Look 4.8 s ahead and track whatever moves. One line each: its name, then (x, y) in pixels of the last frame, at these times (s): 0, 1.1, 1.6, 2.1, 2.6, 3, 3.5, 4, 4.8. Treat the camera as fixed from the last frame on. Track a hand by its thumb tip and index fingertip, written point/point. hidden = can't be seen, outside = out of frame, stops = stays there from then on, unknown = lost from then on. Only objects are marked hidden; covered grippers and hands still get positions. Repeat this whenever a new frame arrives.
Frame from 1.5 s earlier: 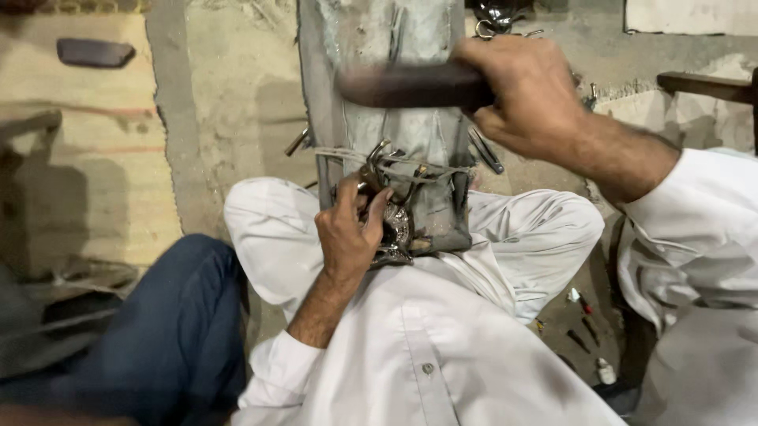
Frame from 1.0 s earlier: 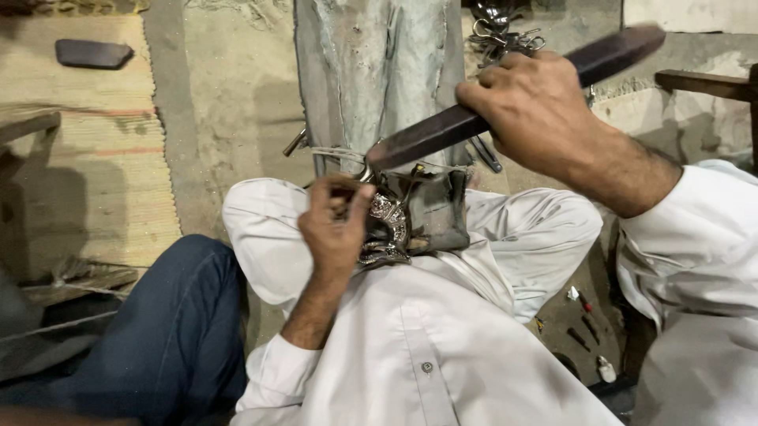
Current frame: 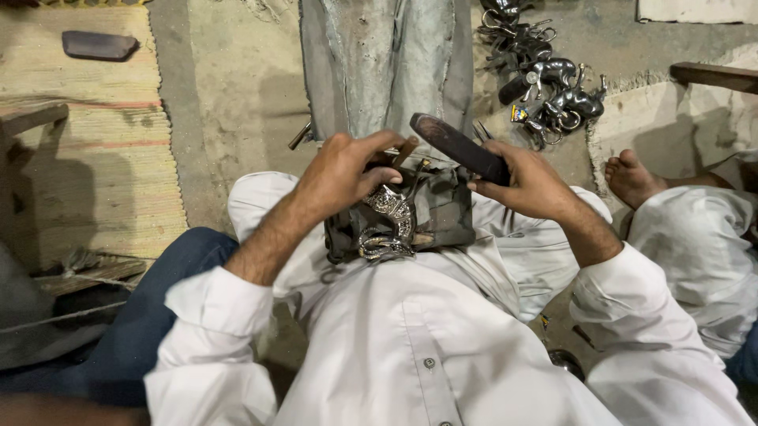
dark wooden striking bar: (480, 160) (512, 147) (515, 123) (496, 149) (499, 155) (503, 147) (505, 161) (478, 134) (478, 86)
small brown chisel: (400, 156) (409, 162) (401, 157) (401, 155) (400, 158) (403, 156) (399, 156) (365, 168) (366, 165)
left hand: (401, 180)/(405, 144) (403, 183)/(411, 152) (399, 181)/(398, 146) (399, 182)/(396, 146) (399, 179)/(399, 145) (397, 180)/(400, 146) (395, 181)/(402, 146) (377, 182)/(354, 157) (382, 179)/(361, 171)
right hand: (473, 190)/(480, 162) (496, 173)/(511, 154) (489, 147)/(504, 130) (503, 166)/(499, 142) (504, 168)/(499, 145) (503, 167)/(505, 143) (507, 179)/(500, 150) (486, 148)/(478, 120) (470, 95)/(450, 78)

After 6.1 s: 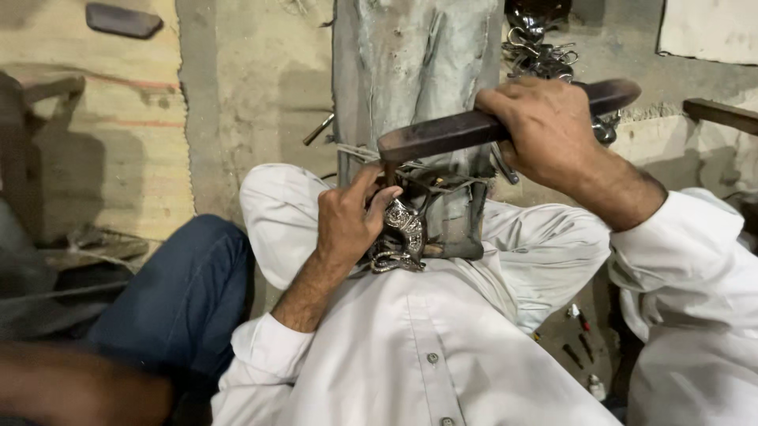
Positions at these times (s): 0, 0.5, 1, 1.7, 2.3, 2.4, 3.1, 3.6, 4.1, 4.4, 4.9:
dark wooden striking bar: (509, 121) (503, 123) (513, 131) (517, 136) (494, 157) (493, 160) (473, 103) (494, 95) (505, 102) (503, 113) (511, 111)
small brown chisel: (390, 176) (390, 173) (395, 185) (399, 180) (381, 151) (384, 151) (376, 153) (377, 152) (375, 151) (393, 157) (393, 157)
left hand: (397, 190)/(380, 171) (398, 190)/(384, 162) (398, 193)/(388, 167) (398, 196)/(393, 165) (390, 172)/(383, 140) (395, 172)/(385, 139) (388, 169)/(365, 145) (389, 169)/(370, 150) (388, 170)/(372, 142) (401, 178)/(390, 147) (399, 175)/(390, 142)
right hand: (510, 127)/(492, 109) (512, 134)/(496, 106) (516, 139)/(502, 120) (523, 146)/(510, 121) (484, 186)/(493, 161) (482, 189)/(493, 166) (477, 113)/(464, 84) (485, 101)/(469, 82) (503, 114)/(481, 88) (506, 126)/(492, 92) (514, 125)/(504, 97)

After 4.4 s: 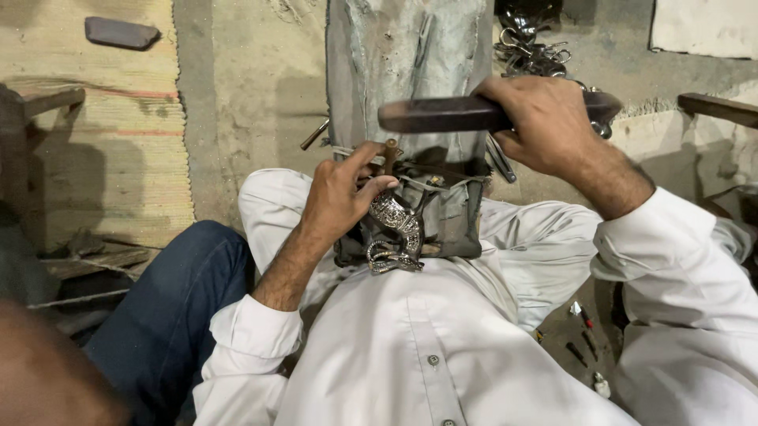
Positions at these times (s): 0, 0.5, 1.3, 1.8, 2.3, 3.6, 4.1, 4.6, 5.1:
dark wooden striking bar: (497, 112) (505, 110) (523, 121) (504, 111) (516, 112) (491, 191) (517, 176) (531, 183) (514, 252)
small brown chisel: (390, 160) (390, 160) (392, 165) (393, 162) (394, 163) (416, 185) (420, 184) (420, 185) (321, 200)
left hand: (398, 180)/(386, 150) (396, 177)/(386, 144) (400, 186)/(388, 154) (399, 180)/(389, 149) (400, 184)/(391, 150) (410, 201)/(421, 173) (411, 203)/(423, 172) (407, 203)/(421, 172) (340, 196)/(341, 181)
right hand: (501, 126)/(486, 93) (509, 124)/(497, 97) (512, 127)/(499, 107) (509, 133)/(503, 98) (510, 130)/(500, 99) (493, 202)/(499, 180) (494, 196)/(511, 175) (503, 191)/(515, 183) (498, 244)/(515, 219)

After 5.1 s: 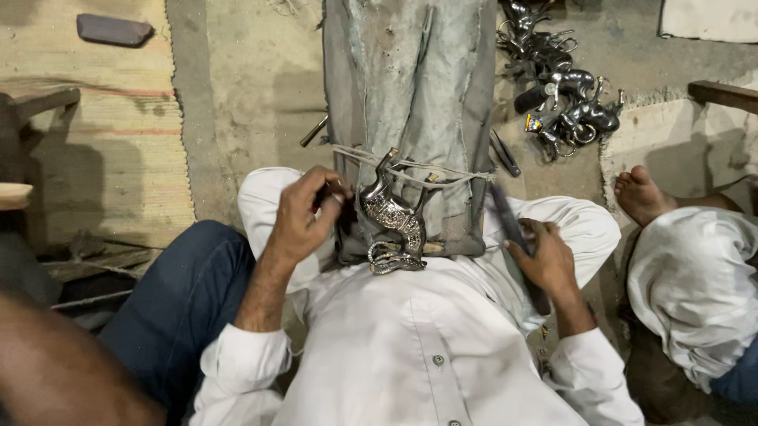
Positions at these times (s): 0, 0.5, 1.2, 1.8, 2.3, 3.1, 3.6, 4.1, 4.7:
dark wooden striking bar: (519, 246) hidden hidden hidden hidden (514, 151) (535, 113) (521, 111) (539, 109)
small brown chisel: (322, 196) (322, 151) (318, 129) (320, 146) (342, 144) (373, 161) (372, 163) (380, 162) (377, 177)
engraved metal ibex figurine: (393, 213) (399, 201) (405, 186) (412, 189) stops
left hand: (342, 192)/(342, 178) (383, 202)/(365, 149) (388, 178)/(367, 121) (342, 156)/(328, 134) (361, 155)/(349, 133) (389, 165)/(381, 141) (383, 162)/(382, 144) (392, 167)/(385, 145) (393, 173)/(387, 150)
right hand: (502, 239)/(519, 213) (422, 189)/(445, 147) (426, 160)/(441, 143) (478, 183)/(479, 168) (482, 155)/(471, 148) (501, 177)/(506, 145) (492, 109)/(493, 89) (522, 107)/(511, 89) (515, 101)/(513, 87)

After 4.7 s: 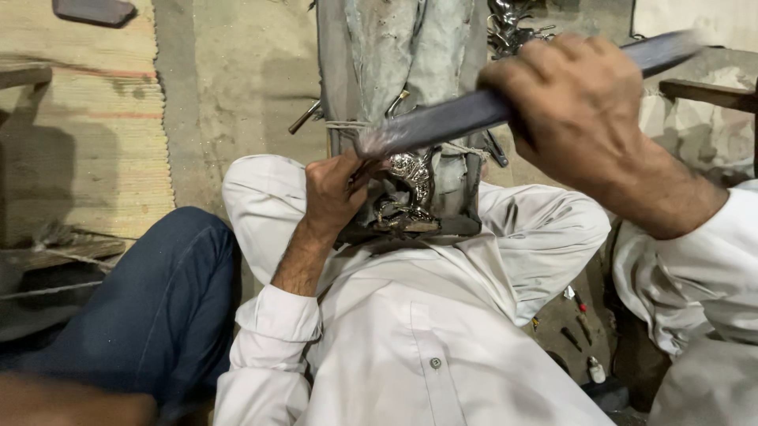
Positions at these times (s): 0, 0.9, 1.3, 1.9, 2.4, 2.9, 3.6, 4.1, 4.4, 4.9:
dark wooden striking bar: (527, 95) (507, 79) (543, 69) (497, 82) (510, 80) (486, 82) (507, 88) (531, 68) (497, 61) (477, 68)
small brown chisel: (365, 168) (369, 156) (355, 164) (353, 164) (359, 156) (359, 156) (348, 141) (354, 153) stops
left hand: (381, 165)/(376, 140) (371, 163)/(372, 141) (367, 162)/(371, 141) (365, 159)/(372, 146) (363, 154)/(370, 144) (368, 160)/(369, 144) (351, 146)/(348, 128) (368, 156)/(365, 140) stops
right hand: (503, 87)/(501, 73) (488, 82)/(491, 68) (496, 74)/(496, 71) (478, 80)/(484, 70) (483, 81)/(490, 71) (470, 77)/(487, 74) (509, 108)/(498, 68) (458, 74)/(454, 57) (453, 56)/(447, 43) (447, 66)/(448, 48)

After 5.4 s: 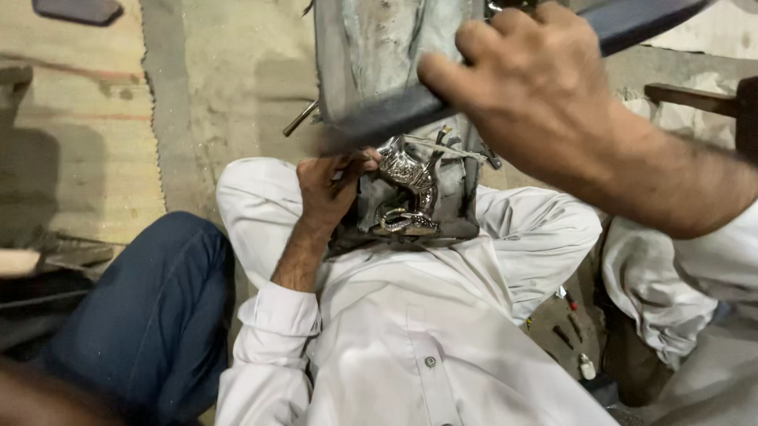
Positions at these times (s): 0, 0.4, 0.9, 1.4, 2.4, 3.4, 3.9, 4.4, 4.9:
dark wooden striking bar: (515, 73) (502, 82) (523, 64) (515, 57) (513, 66) (480, 58) (480, 45) (479, 49) (472, 47)
small brown chisel: (354, 157) (355, 148) (356, 137) (358, 140) (356, 145) (357, 138) (354, 141) (357, 143) (361, 145)
left hand: (364, 155)/(366, 146) (362, 158)/(372, 147) (368, 145)/(366, 124) (364, 152)/(365, 133) (363, 153)/(364, 138) (371, 147)/(367, 130) (366, 152)/(358, 123) (368, 155)/(367, 136) (368, 154)/(368, 131)
right hand: (452, 75)/(462, 71) (452, 80)/(461, 71) (497, 84)/(480, 54) (455, 60)/(445, 41) (456, 71)/(455, 57) (460, 64)/(454, 34) (450, 45)/(436, 27) (454, 46)/(442, 30) (452, 52)/(439, 30)

